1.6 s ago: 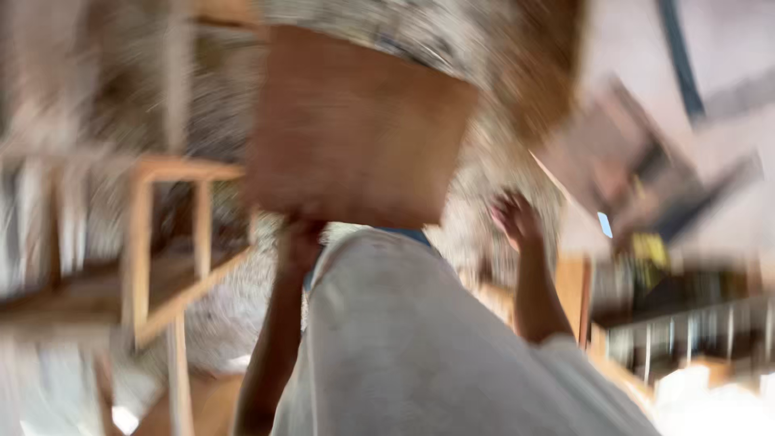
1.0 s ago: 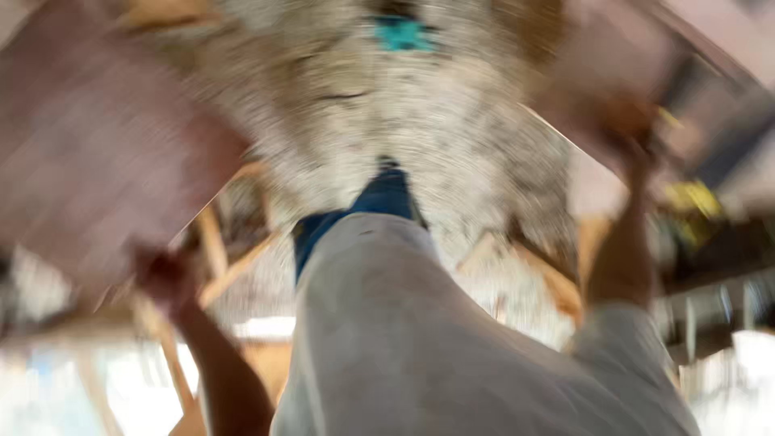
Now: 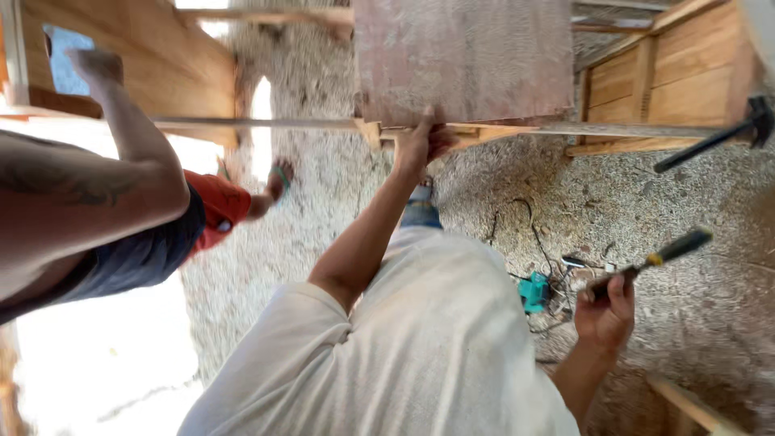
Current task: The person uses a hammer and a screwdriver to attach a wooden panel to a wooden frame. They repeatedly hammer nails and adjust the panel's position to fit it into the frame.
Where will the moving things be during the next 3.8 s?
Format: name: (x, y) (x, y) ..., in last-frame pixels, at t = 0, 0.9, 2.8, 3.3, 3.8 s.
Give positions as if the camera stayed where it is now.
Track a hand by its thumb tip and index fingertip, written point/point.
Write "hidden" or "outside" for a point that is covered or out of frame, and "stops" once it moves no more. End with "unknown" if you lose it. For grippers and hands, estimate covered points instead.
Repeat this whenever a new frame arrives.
reddish-brown plywood panel: (463, 55) (460, 31) (468, 50) stops
chisel with black and yellow handle: (648, 264) (536, 64) hidden hidden hidden
claw hammer with black handle: (721, 139) (721, 139) (721, 139) (721, 139) (746, 135)
left hand: (430, 110)/(440, 126) (404, 102)/(420, 125) unknown
right hand: (622, 280)/(617, 280) (547, 125)/(541, 123) (435, 116)/(437, 91) (435, 117)/(434, 93) (732, 76)/(739, 81)

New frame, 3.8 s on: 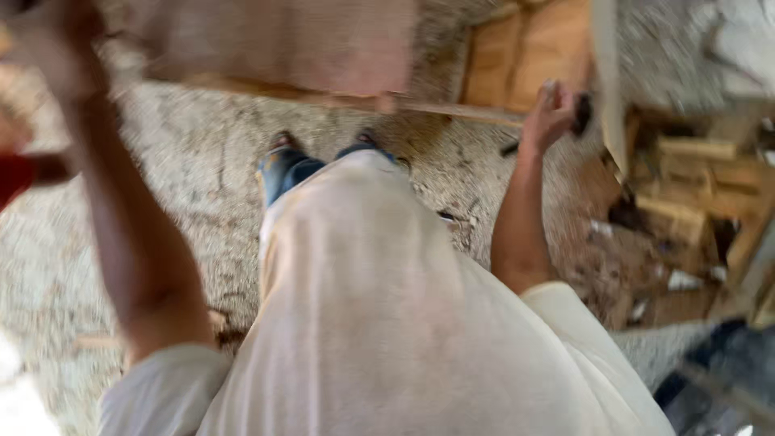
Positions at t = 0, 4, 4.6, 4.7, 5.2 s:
chisel with black and yellow handle: hidden hidden outside outside (69, 76)
claw hammer with black handle: (563, 124) outside outside outside (400, 24)
left hand: outside/(96, 5) outside/(133, 11) outside outside outside/(31, 56)
right hand: (553, 72)/(560, 76) (202, 17)/outside (141, 27)/outside (141, 17)/outside (376, 29)/(391, 41)

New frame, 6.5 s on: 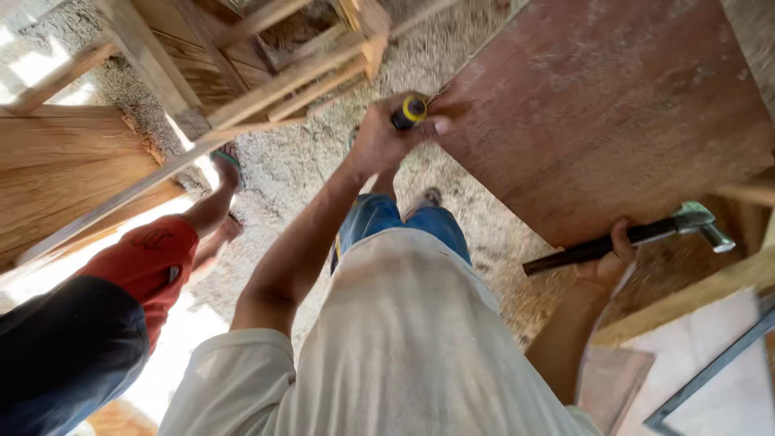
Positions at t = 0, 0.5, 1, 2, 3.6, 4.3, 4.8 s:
reddish-brown plywood panel: (605, 119) (550, 203) (525, 183) (351, 100) hidden (316, 97) (314, 99)
chisel with black and yellow handle: (409, 113) (420, 160) (417, 140) (438, 140) stops
claw hammer with black handle: (636, 236) (546, 288) (517, 268) (380, 161) stops
left hand: (445, 131)/(435, 109) (479, 161)/(466, 165) (429, 191)/(446, 171) (311, 106)/(304, 110) unknown
right hand: (620, 227)/(628, 206) (546, 270)/(540, 272) (517, 250)/(518, 242) (374, 121)/(362, 132) unknown

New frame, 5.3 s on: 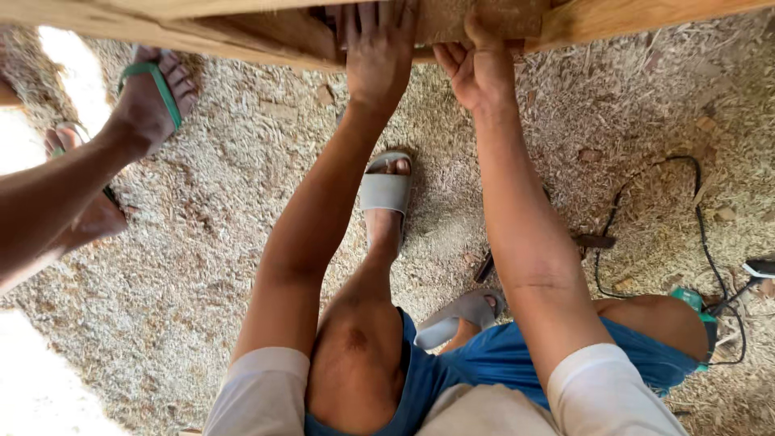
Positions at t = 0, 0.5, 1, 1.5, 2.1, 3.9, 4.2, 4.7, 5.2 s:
reddish-brown plywood panel: (446, 18) (436, 29) (443, 25) (425, 41) (419, 38) hidden (469, 9) (419, 31) (410, 40)
claw hammer with black handle: (486, 266) (486, 266) (486, 266) (486, 266) (486, 266) (538, 185) (504, 17) hidden hidden
left hand: (398, 26)/outside (386, 39)/(390, 42) (404, 27)/(408, 25) (384, 38)/(388, 36) (376, 31)/(387, 25) unknown
right hand: outside outside/(451, 1) (479, 2)/(462, 2) (470, 12)/(452, 15) (467, 11)/(451, 11) (491, 202)/(490, 206) (447, 62)/(460, 51) outside unknown

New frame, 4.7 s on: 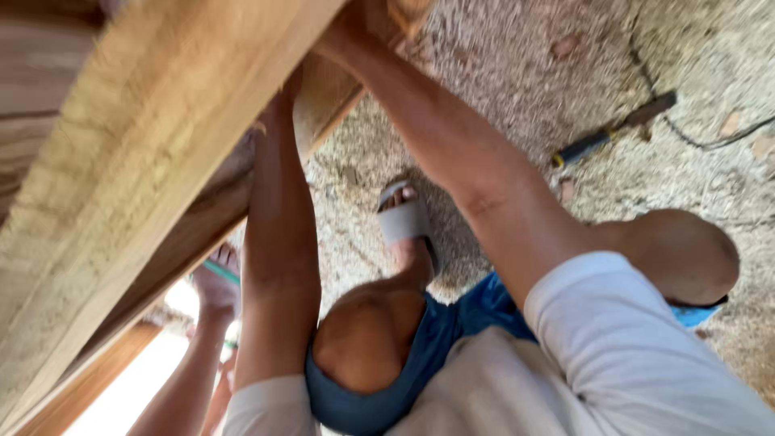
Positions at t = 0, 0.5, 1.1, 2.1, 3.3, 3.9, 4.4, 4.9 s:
reddish-brown plywood panel: (321, 97) (316, 109) (322, 67) (330, 78) (331, 63) (280, 86) stops
claw hammer with black handle: hidden hidden (379, 74) (403, 93) (409, 87) (436, 111) (464, 143) (466, 94)
left hand: (290, 22)/(252, 26) (286, 23)/(243, 28) (353, 94)/(294, 49) (346, 88)/(295, 47) (326, 9)/outside (366, 102)/(332, 66) (313, 132)/(318, 109) (295, 137)/(301, 112)

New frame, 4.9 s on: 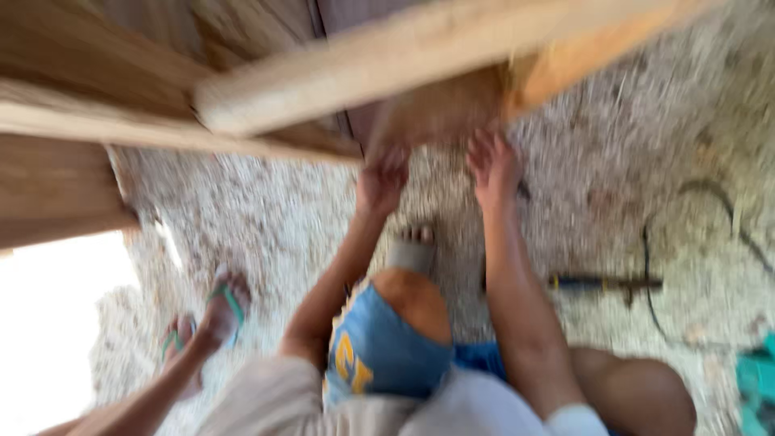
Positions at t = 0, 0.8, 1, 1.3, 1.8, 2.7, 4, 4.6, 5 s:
claw hammer with black handle: (521, 190) (521, 190) (521, 190) (521, 190) (521, 190) (521, 190) (490, 111) (485, 217) (459, 202)
left hand: (379, 147)/(392, 134) (378, 148)/(395, 139) (456, 183)/(486, 199) (514, 425)/(538, 434) (503, 253)/(527, 254) unknown
right hand: (501, 119)/(486, 112) (501, 111)/(480, 108) (502, 116)/(482, 112) (498, 130)/(478, 125) (513, 158)/(497, 154) (494, 222)/(513, 230) (476, 110)/(480, 130) (484, 225)/(501, 219) (476, 133)/(465, 128)

